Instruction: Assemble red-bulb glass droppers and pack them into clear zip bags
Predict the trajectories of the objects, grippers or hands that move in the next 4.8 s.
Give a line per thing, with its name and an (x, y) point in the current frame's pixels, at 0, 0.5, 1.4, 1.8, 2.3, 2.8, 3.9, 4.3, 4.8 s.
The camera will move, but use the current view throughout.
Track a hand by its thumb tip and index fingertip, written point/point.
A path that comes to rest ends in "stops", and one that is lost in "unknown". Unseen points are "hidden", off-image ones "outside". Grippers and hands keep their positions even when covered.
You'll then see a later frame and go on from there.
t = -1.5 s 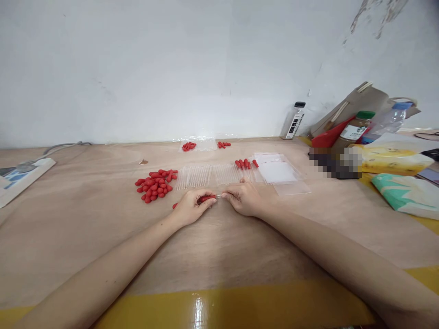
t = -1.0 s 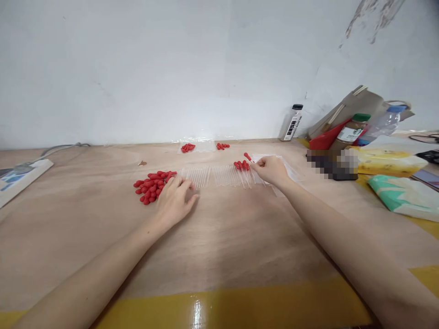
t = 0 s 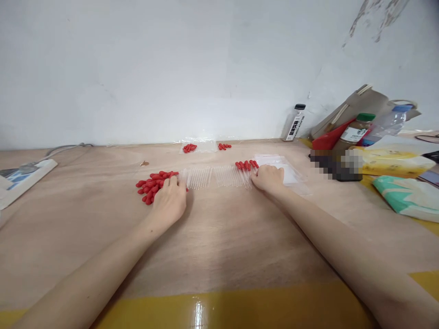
red rubber bulb: (187, 189) (207, 192) (207, 194) (208, 193) (212, 201) (210, 205) (253, 163) stops
clear glass dropper tube: hidden (257, 165) (224, 190) (223, 192) (225, 199) (224, 202) (260, 171) hidden hidden
left hand: (186, 191)/(184, 190) (212, 196)/(212, 192) (214, 196)/(215, 196) (213, 195)/(215, 194) (216, 204)/(218, 204) (217, 206)/(218, 207) (212, 200)/(214, 193) (212, 200)/(213, 197) (212, 200)/(213, 199)
right hand: (256, 173)/(259, 176) (253, 166)/(257, 176) (239, 191)/(232, 191) (233, 198)/(230, 196) (233, 198)/(230, 201) (230, 200)/(232, 204) (260, 170)/(262, 174) (252, 175)/(251, 178) (249, 175)/(249, 176)

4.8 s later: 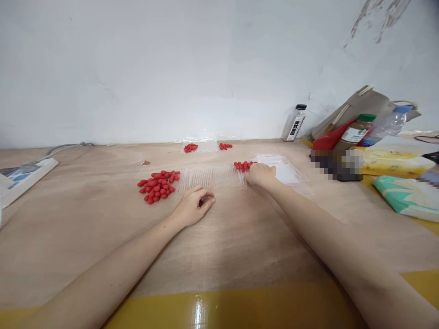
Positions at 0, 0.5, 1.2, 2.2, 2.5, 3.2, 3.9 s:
clear glass dropper tube: hidden (257, 167) (225, 200) (231, 194) (228, 194) (227, 199) (227, 204)
left hand: (214, 200)/(215, 199) (185, 186)/(180, 182) (172, 179)/(169, 182) (216, 198)/(218, 198) (216, 196)/(217, 198) (219, 202)/(222, 203) (221, 207)/(222, 207)
right hand: (250, 175)/(250, 176) (269, 170)/(273, 179) (237, 200)/(240, 197) (236, 195)/(240, 197) (234, 195)/(236, 197) (234, 198)/(234, 202) (232, 201)/(236, 210)

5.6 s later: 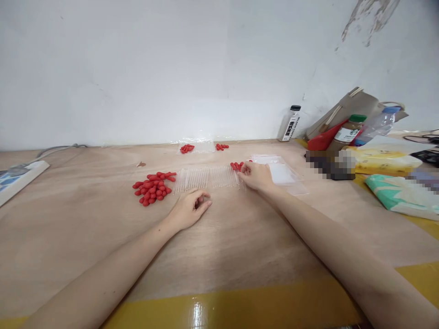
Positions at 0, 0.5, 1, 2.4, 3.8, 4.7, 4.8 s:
red rubber bulb: hidden hidden hidden hidden (213, 198) (211, 212) (211, 213)
clear glass dropper tube: hidden hidden hidden (226, 197) (227, 198) (226, 209) (226, 211)
left hand: (210, 202)/(211, 198) (210, 202)/(211, 199) (210, 203)/(211, 199) (160, 180)/(154, 181) (215, 202)/(217, 200) (218, 214)/(221, 213) (219, 214)/(221, 214)

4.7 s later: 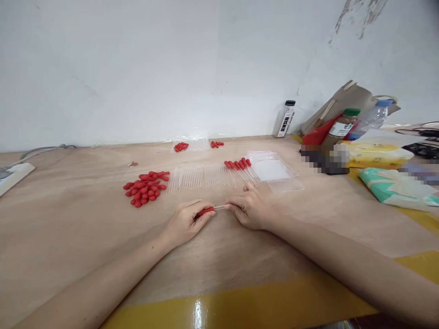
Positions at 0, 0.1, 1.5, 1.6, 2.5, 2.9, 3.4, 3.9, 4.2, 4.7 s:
red rubber bulb: (205, 211) (205, 212) (242, 160) hidden hidden hidden hidden hidden hidden hidden
red rubber bulb: hidden hidden (161, 188) (156, 191) (160, 188) (196, 196) (201, 202) (204, 202) (204, 202) (207, 210)
clear glass dropper tube: hidden hidden hidden hidden hidden (227, 192) (224, 198) (220, 198) (218, 202) (219, 207)
left hand: (213, 213)/(215, 212) (213, 214)/(215, 213) (170, 187)/(167, 185) (164, 189)/(162, 187) (170, 182)/(170, 180) (197, 201)/(200, 195) (205, 205)/(206, 196) (207, 206)/(211, 202) (206, 206)/(210, 203) (210, 212)/(213, 212)
right hand: (226, 206)/(230, 211) (225, 206)/(230, 212) (237, 170)/(238, 172) (235, 172)/(236, 175) unknown

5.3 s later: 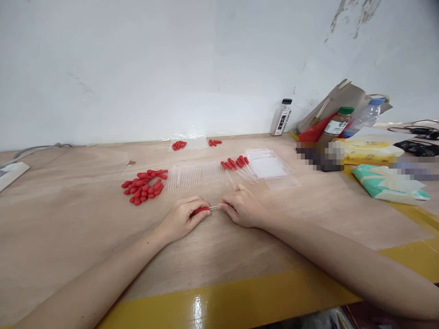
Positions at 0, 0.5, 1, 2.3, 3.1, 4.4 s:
red rubber bulb: (201, 210) (209, 186) (216, 166) (223, 163) hidden hidden
clear glass dropper tube: (214, 207) (212, 200) (230, 173) hidden hidden hidden
red rubber bulb: hidden hidden hidden hidden (155, 186) (206, 196)
clear glass dropper tube: hidden hidden hidden hidden (228, 165) (219, 194)
left hand: (209, 211)/(211, 212) (200, 199)/(206, 195) (193, 193)/(193, 180) (182, 190)/(175, 180) (165, 184)/(155, 186) (206, 200)/(210, 197)
right hand: (218, 205)/(227, 211) (222, 200)/(228, 205) (234, 177)/(236, 181) (227, 167)/(230, 171) (228, 164)/(231, 167) (229, 198)/(227, 200)

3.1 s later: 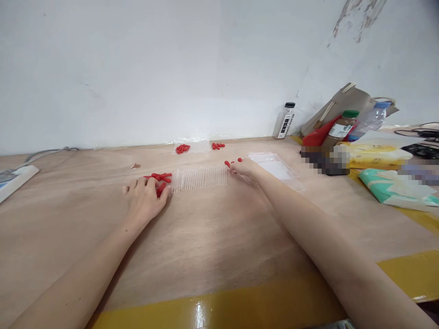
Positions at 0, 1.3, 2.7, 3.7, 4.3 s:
red rubber bulb: (160, 189) (210, 199) (207, 216) (237, 163) (236, 164)
clear glass dropper tube: (232, 168) (223, 197) (222, 211) (249, 172) (246, 171)
left hand: (169, 188)/(159, 189) (210, 204)/(214, 200) (216, 218)/(218, 217) (209, 212)/(209, 201) (209, 213)/(210, 206)
right hand: (232, 167)/(234, 170) (233, 202)/(231, 204) (228, 210)/(230, 216) (247, 173)/(248, 178) (245, 169)/(251, 172)

